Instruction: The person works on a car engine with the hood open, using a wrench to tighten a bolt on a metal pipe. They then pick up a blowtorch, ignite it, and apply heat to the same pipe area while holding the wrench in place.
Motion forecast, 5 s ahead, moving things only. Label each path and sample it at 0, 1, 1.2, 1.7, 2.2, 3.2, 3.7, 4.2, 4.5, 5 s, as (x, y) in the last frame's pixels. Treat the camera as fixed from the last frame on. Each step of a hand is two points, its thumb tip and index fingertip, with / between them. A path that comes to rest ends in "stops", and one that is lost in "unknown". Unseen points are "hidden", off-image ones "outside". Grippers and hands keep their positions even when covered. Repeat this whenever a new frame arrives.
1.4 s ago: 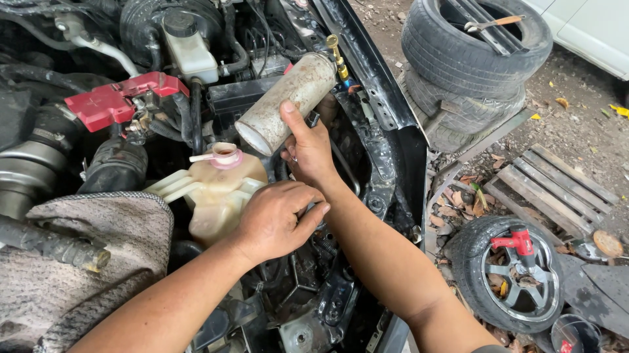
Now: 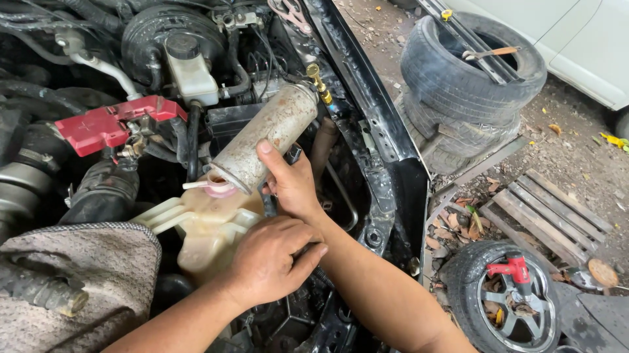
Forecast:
rusty gas canister blowtorch with brass nozzle: (269, 134) (273, 135) (275, 136) (275, 132) (271, 134) (266, 132) (301, 130) (392, 178) stops
right hand: (264, 143)/(264, 148) (267, 145)/(266, 147) (269, 143)/(269, 144) (273, 141)/(269, 142) (272, 143)/(265, 149) (265, 148)/(262, 142) (321, 144)/(293, 136) (432, 195)/(383, 180) (444, 190)/(390, 176) (433, 188)/(385, 173)

